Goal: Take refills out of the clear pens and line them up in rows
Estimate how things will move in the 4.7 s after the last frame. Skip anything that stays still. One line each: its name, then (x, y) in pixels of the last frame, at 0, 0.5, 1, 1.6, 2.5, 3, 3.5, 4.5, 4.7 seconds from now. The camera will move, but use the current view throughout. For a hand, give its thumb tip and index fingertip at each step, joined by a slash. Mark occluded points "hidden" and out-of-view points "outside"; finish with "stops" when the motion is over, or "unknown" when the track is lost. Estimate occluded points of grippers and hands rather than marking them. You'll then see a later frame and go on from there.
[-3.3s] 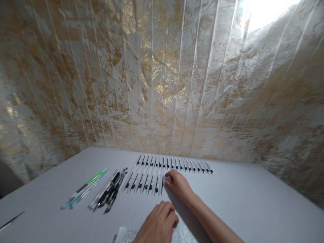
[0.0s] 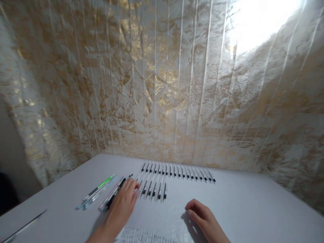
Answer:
clear pen with black grip: hidden hidden hidden hidden (171, 211) (172, 206) (175, 204) (179, 206) (180, 209)
left hand: (137, 191)/(139, 193) (101, 184)/(103, 185) (121, 186)/(123, 187) (117, 191)/(116, 194) (165, 215)/(168, 218) (162, 216)/(165, 206) (163, 210)/(162, 212) (165, 217)/(165, 219) (164, 217)/(166, 219)

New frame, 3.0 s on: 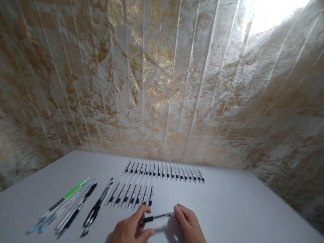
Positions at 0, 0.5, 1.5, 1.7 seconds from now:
clear pen with black grip: (157, 217) (161, 214) (165, 216) (166, 219)
left hand: (145, 229)/(149, 216) (146, 221)/(145, 224) (148, 230)/(147, 232) (148, 230)/(149, 232)
right hand: (174, 207)/(178, 224) (178, 202)/(183, 220) (177, 209)/(179, 217) (177, 207)/(182, 221)

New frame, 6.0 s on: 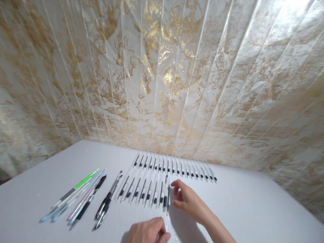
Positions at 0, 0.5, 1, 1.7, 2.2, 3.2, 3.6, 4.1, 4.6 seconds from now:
pen cap with black clip: hidden hidden hidden (150, 224) (160, 216) (170, 188) stops
small metal pen tip: hidden hidden hidden hidden (150, 204) (154, 205) (157, 205) (157, 208) (162, 208)
right hand: (177, 203)/(172, 189) (174, 215)/(171, 197) (176, 213)/(171, 197) (151, 242)/(149, 221) (163, 230)/(163, 213) (175, 196)/(173, 188) (178, 194)/(173, 187) (161, 216)/(155, 214) (168, 211)/(164, 209)

